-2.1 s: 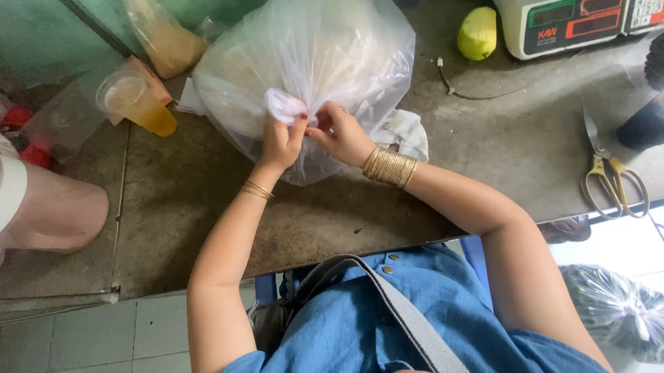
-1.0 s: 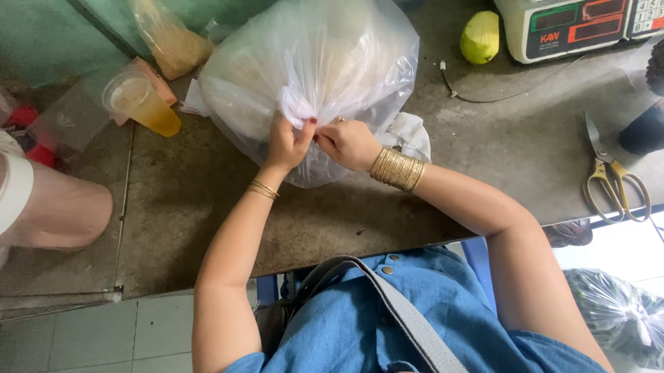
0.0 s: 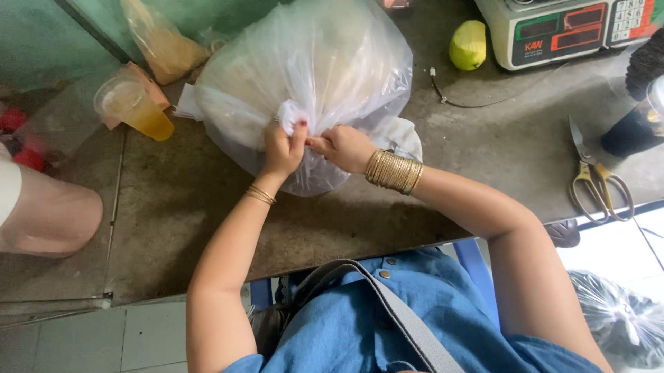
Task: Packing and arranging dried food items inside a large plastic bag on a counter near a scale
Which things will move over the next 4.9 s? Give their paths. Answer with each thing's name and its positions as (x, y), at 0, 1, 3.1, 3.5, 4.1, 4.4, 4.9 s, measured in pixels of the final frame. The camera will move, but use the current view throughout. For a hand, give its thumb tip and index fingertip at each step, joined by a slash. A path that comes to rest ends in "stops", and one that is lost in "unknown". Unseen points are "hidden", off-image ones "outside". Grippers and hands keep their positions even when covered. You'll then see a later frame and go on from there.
large translucent plastic bag of dried food: (306, 91) (300, 96) (279, 87) (292, 79) (299, 84) (298, 91) (306, 114)
left hand: (302, 120)/(301, 129) (302, 123)/(296, 137) (245, 115)/(203, 59) (314, 45)/(281, 13) (302, 65)/(284, 59) (312, 99)/(293, 81) (326, 167)/(304, 145)
right hand: (308, 142)/(328, 155) (328, 167)/(351, 185) (347, 97)/(361, 37) (359, 124)/(375, 61) (328, 149)/(333, 128) (326, 157)/(338, 155) (334, 206)/(347, 200)

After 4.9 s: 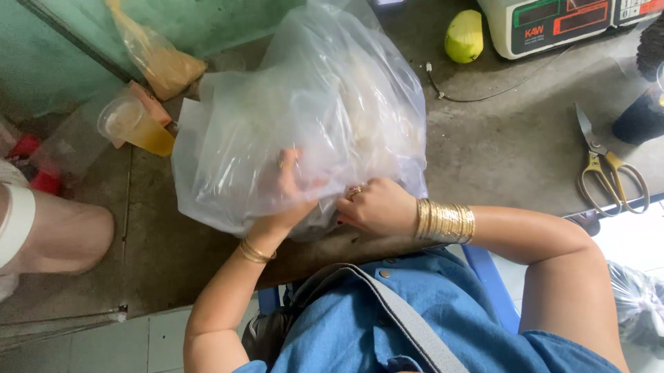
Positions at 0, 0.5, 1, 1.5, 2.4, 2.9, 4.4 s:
large translucent plastic bag of dried food: (303, 126) (304, 133) (290, 82) (282, 81) (286, 85) (283, 87) (278, 92)
left hand: (327, 178)/(303, 158) (331, 189)/(297, 155) (294, 100)/(264, 64) (276, 49)/(249, 17) (291, 62)/(277, 68) (280, 94)/(270, 96) (261, 80)/(241, 56)
right hand: (338, 217)/(351, 210) (334, 212)/(349, 208) (299, 130)/(314, 120) (334, 75)/(336, 61) (314, 138)/(322, 134) (313, 138)/(322, 135) (289, 78)/(278, 57)

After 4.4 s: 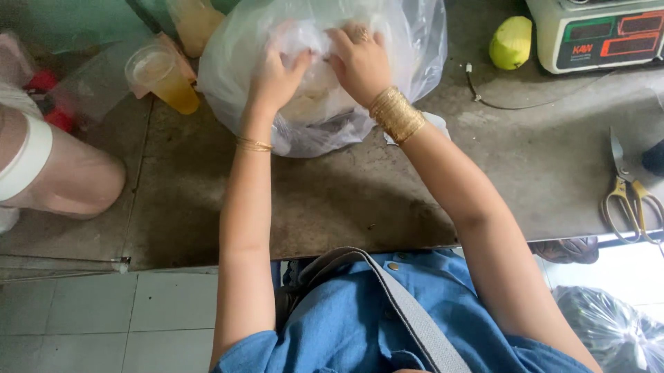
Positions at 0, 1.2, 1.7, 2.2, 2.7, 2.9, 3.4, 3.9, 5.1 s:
left hand: (309, 52)/(292, 23) (297, 68)/(301, 95) (302, 57)/(286, 28) (297, 76)/(286, 71) (326, 105)/(306, 121) (346, 145)/(318, 155) (384, 201)/(353, 199) (370, 134)/(370, 142) (316, 92)/(311, 44)
right hand: (335, 55)/(328, 31) (351, 73)/(350, 48) (350, 75)/(348, 47) (350, 77)/(348, 48) (349, 77)/(348, 52) (350, 79)/(348, 57) (350, 78)/(343, 47) (334, 89)/(341, 93) (331, 174)/(353, 184)

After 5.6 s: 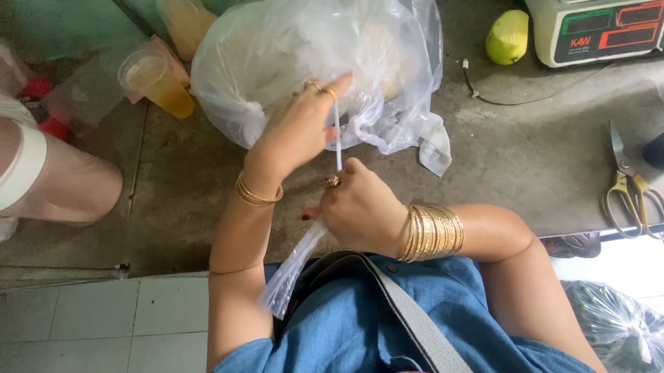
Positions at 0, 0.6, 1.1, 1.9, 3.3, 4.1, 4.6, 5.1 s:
large translucent plastic bag of dried food: (316, 67) (329, 61) (319, 58) (321, 55) (327, 67) (321, 80) (339, 75) (333, 81)
pink tumbler with white band: (50, 174) (50, 174) (50, 174) (50, 174) (50, 174) (50, 174) (50, 174) (50, 192)
left hand: (338, 134)/(348, 78) (347, 154)/(339, 158) (323, 125)/(311, 120) (347, 172)/(361, 143) (307, 97)/(320, 82) (319, 55)/(317, 41) (262, 50)/(259, 61) (36, 157)/(22, 159)
right hand: (318, 209)/(332, 217) (286, 288)/(316, 279) (304, 118)/(313, 119) (347, 137)/(337, 129) (323, 138)/(330, 142) (325, 82)/(324, 69) (375, 57)/(377, 55) (379, 66)/(385, 62)

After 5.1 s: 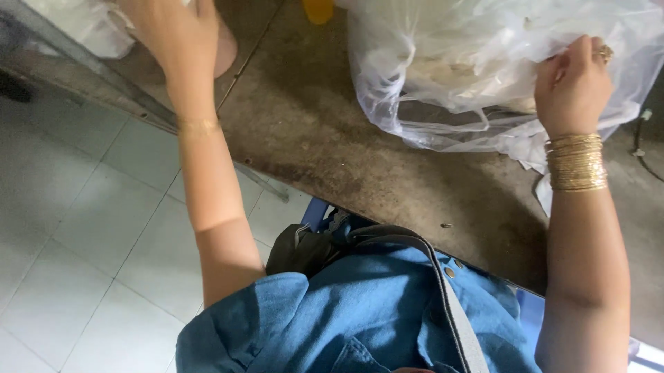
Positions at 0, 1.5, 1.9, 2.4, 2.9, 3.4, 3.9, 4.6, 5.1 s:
large translucent plastic bag of dried food: (493, 57) (511, 39) (511, 48) (505, 46) (511, 49) (500, 45) (504, 46) (505, 38) (494, 51)
clear plastic cup of yellow drink: (319, 8) outside outside (221, 10) (177, 40) stops
pink tumbler with white band: (197, 31) outside stops
left hand: outside outside outside outside (178, 9)/(105, 12) (190, 1)/(107, 20) (496, 104)/(542, 54) (465, 93)/(493, 66) (435, 87)/(459, 77)
right hand: (557, 64)/(568, 64) (568, 61)/(575, 61) (567, 64)/(576, 62) (569, 55)/(572, 47) (572, 56)/(575, 46) (570, 49)/(569, 43) (501, 119)/(509, 125) (496, 110)/(500, 63) (460, 135)/(464, 123)

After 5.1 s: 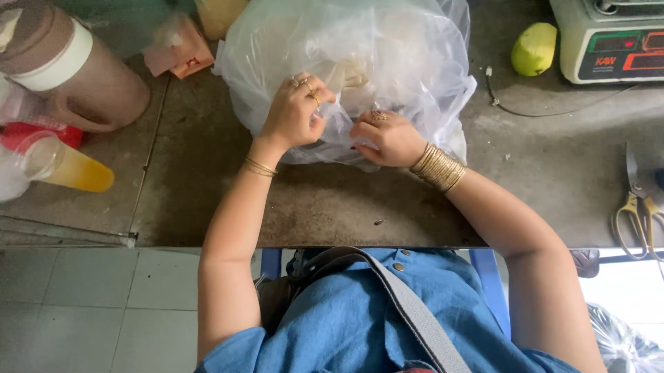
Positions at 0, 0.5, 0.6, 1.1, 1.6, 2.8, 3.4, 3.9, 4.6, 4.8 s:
left hand: (318, 115)/(332, 101) (347, 113)/(345, 111) (328, 105)/(322, 107) (352, 117)/(347, 102) (356, 109)/(350, 99) (362, 82)/(329, 60) (358, 117)/(324, 66) (361, 135)/(341, 100) (355, 64)/(359, 26) (347, 82)/(347, 52)
right hand: (355, 146)/(354, 135) (349, 151)/(344, 141) (356, 118)/(349, 106) (361, 115)/(360, 105) (357, 135)/(363, 119) (358, 134)/(370, 124) (358, 136)/(364, 128) (351, 157)/(365, 149) (350, 159)/(355, 146) (349, 154)/(360, 147)

